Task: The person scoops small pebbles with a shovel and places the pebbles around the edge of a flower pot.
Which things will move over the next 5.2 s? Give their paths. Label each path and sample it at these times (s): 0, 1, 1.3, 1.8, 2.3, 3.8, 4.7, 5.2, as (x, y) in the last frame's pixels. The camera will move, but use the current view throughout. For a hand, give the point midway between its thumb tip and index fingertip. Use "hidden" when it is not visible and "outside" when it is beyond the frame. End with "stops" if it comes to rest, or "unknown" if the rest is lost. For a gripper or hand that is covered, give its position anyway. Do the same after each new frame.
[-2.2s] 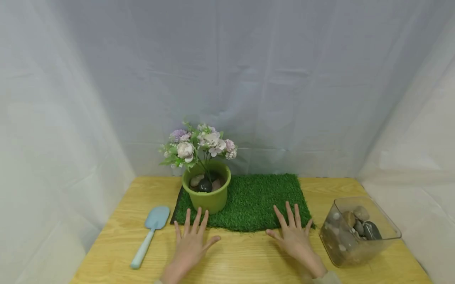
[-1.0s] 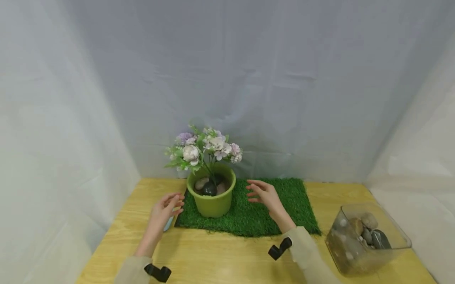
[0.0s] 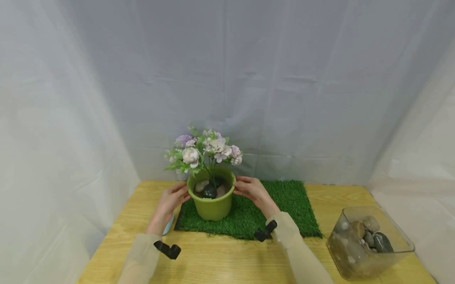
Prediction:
left hand: (183, 183) (183, 180) (184, 180) (184, 180) (185, 179) (184, 198) (243, 206) (268, 210)
right hand: (229, 178) (228, 179) (228, 179) (229, 179) (229, 179) (238, 198) (329, 197) (327, 211)

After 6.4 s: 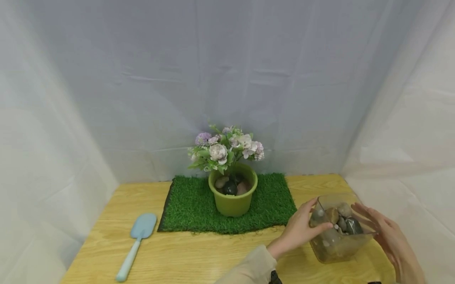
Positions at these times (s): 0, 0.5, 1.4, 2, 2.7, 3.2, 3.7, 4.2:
clear plastic container of pebbles: (341, 229) (335, 231) (323, 235) (316, 236) (307, 238) (300, 239) (289, 239) (277, 238)
right hand: (350, 205) (346, 206) (336, 209) (327, 212) (318, 213) (311, 213) (300, 212) (289, 213)

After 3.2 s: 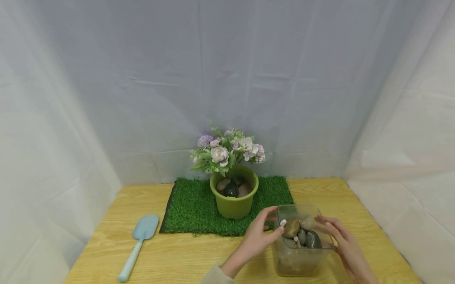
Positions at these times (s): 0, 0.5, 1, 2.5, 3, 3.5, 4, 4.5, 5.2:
clear plastic container of pebbles: (301, 241) (290, 241) (278, 239) (242, 238) stops
left hand: (274, 214) (262, 212) (249, 212) (216, 211) (213, 211) (212, 212) (212, 211) (212, 211) (188, 208)
right hand: (311, 215) (301, 214) (289, 215) (255, 214) (251, 214) (251, 214) (251, 208) (245, 216) (244, 217)

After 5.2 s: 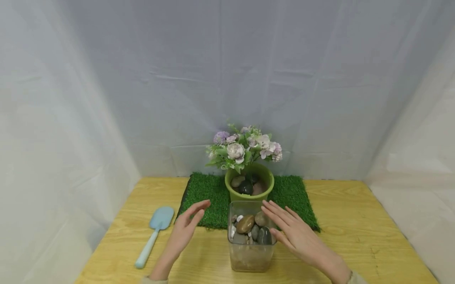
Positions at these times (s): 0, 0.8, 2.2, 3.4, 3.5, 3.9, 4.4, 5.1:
light blue shovel: (156, 231) (156, 231) (153, 231) (156, 200) (160, 200) (177, 200) (201, 193) (232, 214)
left hand: (202, 203) (146, 227) (141, 241) (137, 207) (141, 204) (160, 199) (181, 189) (214, 206)

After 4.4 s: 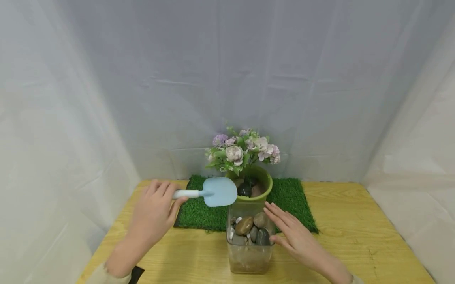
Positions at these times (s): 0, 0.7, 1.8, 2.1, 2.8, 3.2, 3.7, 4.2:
light blue shovel: (200, 193) (230, 214) (236, 218) (238, 218) (234, 216) (224, 213) (219, 203) (228, 187)
round tan pebble: (260, 220) (260, 220) (261, 219) (262, 218) (261, 214) (250, 209) (246, 199) (251, 182)
left hand: (180, 191) (212, 207) (219, 212) (221, 212) (216, 211) (206, 209) (202, 200) (211, 184)

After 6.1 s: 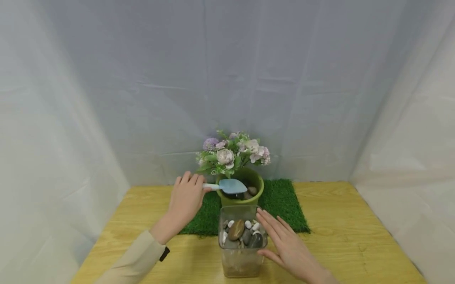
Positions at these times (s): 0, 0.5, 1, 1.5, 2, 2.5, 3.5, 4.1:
light blue shovel: (218, 187) (208, 195) (219, 215) (232, 225) (236, 228) (229, 219) (230, 225) (214, 218)
dark striped pebble: (255, 241) (255, 241) (255, 241) (255, 241) (255, 241) (256, 242) (257, 235) (243, 222)
left hand: (202, 184) (189, 191) (201, 208) (218, 214) (226, 213) (218, 211) (216, 217) (200, 213)

